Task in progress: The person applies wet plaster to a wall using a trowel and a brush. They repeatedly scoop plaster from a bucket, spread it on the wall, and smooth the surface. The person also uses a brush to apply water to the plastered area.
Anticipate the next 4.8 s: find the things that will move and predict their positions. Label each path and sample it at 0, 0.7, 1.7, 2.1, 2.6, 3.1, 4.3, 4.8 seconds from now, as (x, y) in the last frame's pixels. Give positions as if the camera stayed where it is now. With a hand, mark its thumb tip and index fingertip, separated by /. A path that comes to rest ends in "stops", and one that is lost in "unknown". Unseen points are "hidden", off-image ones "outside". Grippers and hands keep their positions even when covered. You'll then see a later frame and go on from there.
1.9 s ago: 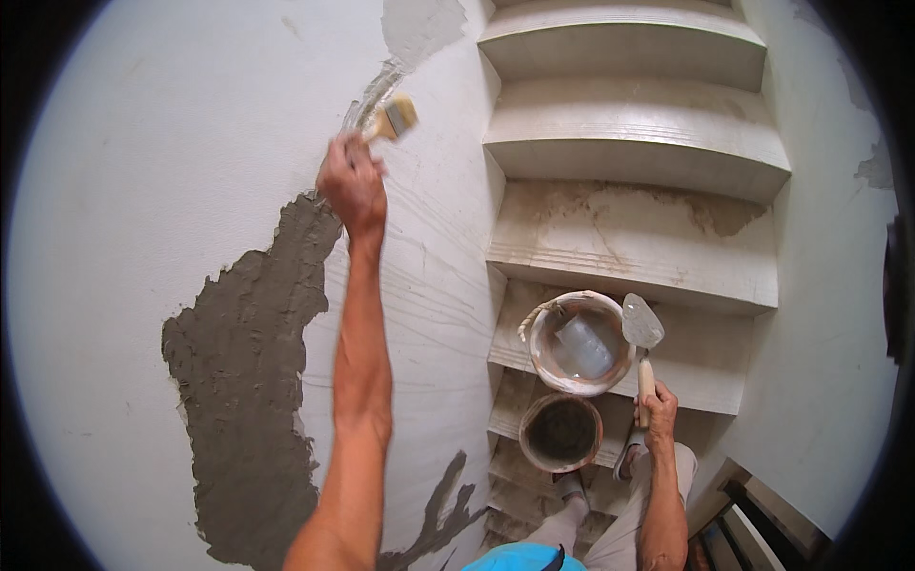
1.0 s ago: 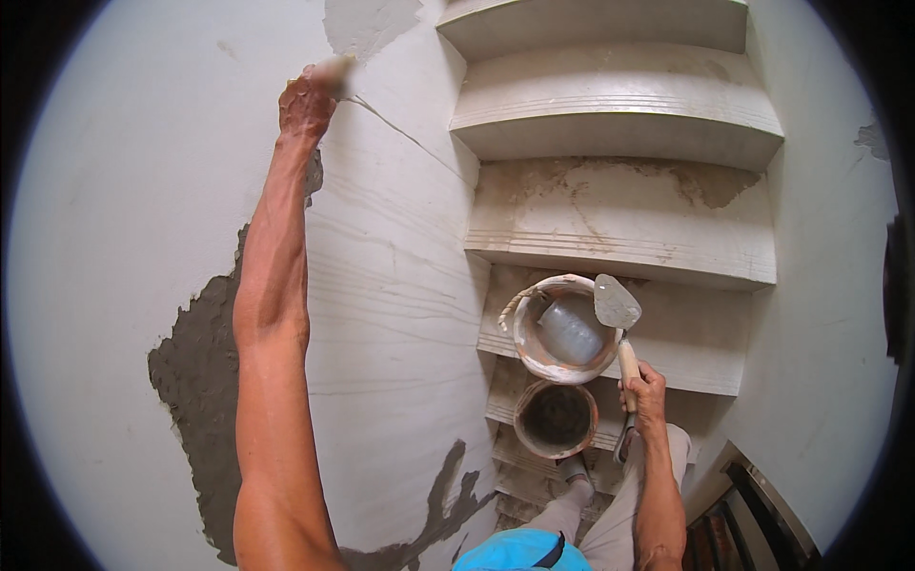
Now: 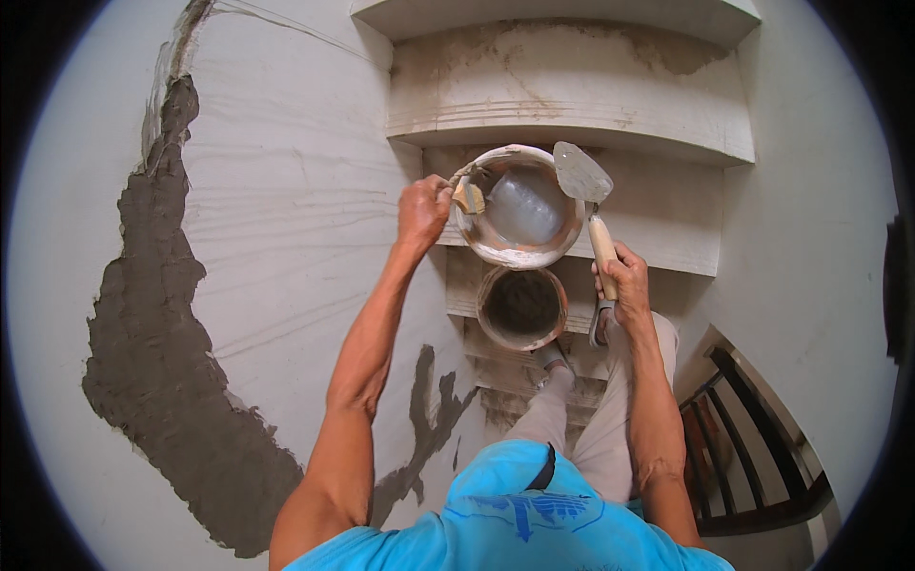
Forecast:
wooden-handled paintbrush: (463, 194) (480, 221) (300, 41) (234, 35) (207, 52) (422, 167) (523, 233) (503, 236)
metal trowel with wooden handle: (593, 211) (591, 218) (610, 204) (578, 209) (576, 212) (589, 212) (575, 231) (577, 230)
left hand: (449, 189)/(449, 188) (465, 223)/(467, 220) (269, 113)/(275, 106) (222, 71)/(217, 75) (213, 78)/(218, 77) (391, 174)/(395, 168) (511, 226)/(513, 232) (483, 271)/(485, 262)
right hand: (606, 265)/(597, 241) (603, 271)/(594, 247) (615, 256)/(609, 235) (596, 263)/(587, 247) (597, 265)/(587, 247) (603, 265)/(593, 245) (592, 282)/(582, 260) (592, 282)/(582, 261)

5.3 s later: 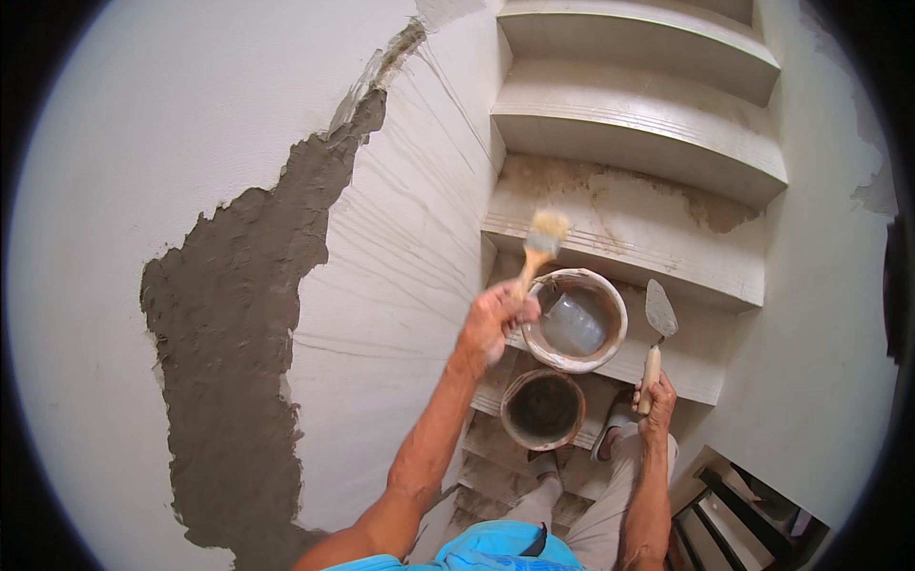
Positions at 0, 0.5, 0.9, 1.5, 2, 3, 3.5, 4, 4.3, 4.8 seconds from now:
wooden-handled paintbrush: (539, 247) (403, 65) (404, 76) (402, 85) (401, 94) (577, 304) (561, 301) (533, 284) (397, 87) (332, 65)
metal trowel with wooden handle: (656, 344) (641, 339) (639, 339) (631, 339) (624, 339) (634, 346) (641, 349) (648, 344) (640, 338) (637, 342)
left hand: (517, 295)/(526, 288) (416, 80)/(422, 80) (418, 89)/(420, 85) unknown
right hand: (650, 383)/(648, 366) (640, 381)/(636, 364) (638, 383)/(634, 366) (633, 382)/(629, 367) (629, 385)/(624, 368) (632, 389)/(628, 371) (640, 394)/(636, 374) (646, 384)/(642, 369) (640, 379)/(635, 366) (638, 384)/(631, 371)

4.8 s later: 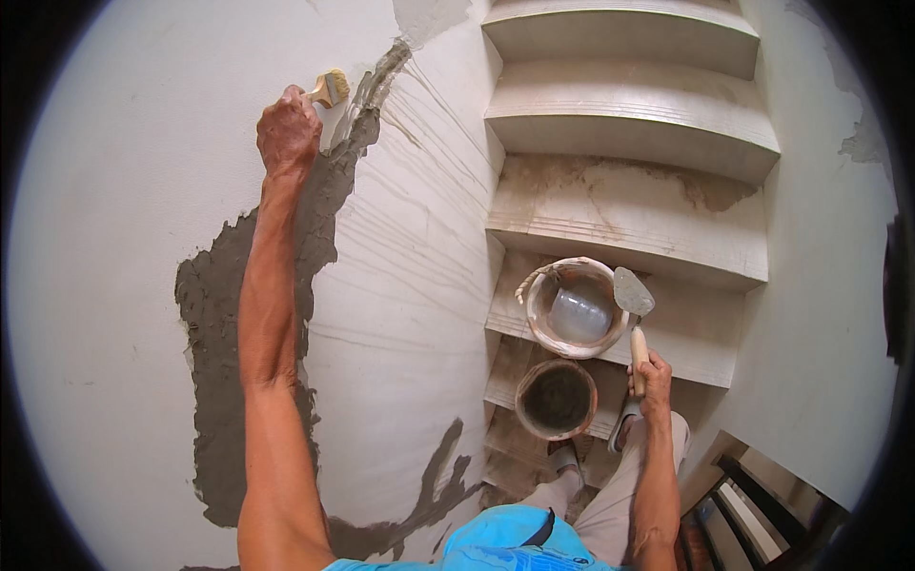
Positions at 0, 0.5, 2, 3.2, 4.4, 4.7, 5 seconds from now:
wooden-handled paintbrush: (323, 91) (320, 122) (385, 154) (565, 331) (370, 93) (366, 103) (432, 178)
metal trowel with wooden handle: (636, 324) (627, 325) (613, 329) (624, 335) (638, 326) (633, 321) (634, 320)
left hand: (312, 96)/(310, 98) (292, 132)/(291, 129) (357, 178)/(358, 172) (552, 328)/(549, 328) (364, 99)/(363, 88) (357, 131)/(355, 119) (410, 200)/(407, 189)

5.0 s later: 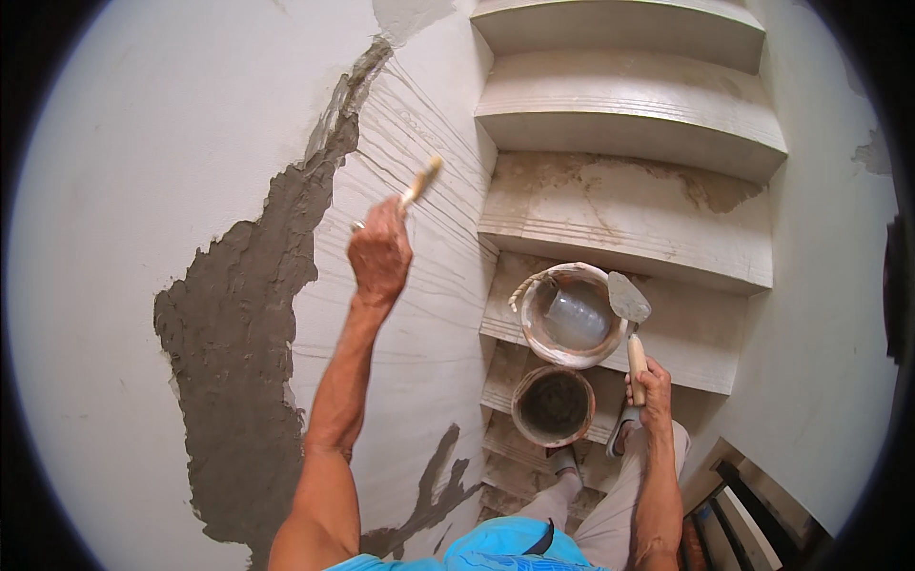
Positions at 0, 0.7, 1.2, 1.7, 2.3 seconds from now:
wooden-handled paintbrush: (416, 187) (521, 312) (531, 320) (541, 327) (311, 122)
left hand: (393, 213)/(390, 200) (499, 313)/(499, 314) (557, 324)/(551, 329) (514, 336)/(518, 334) (296, 150)/(302, 154)

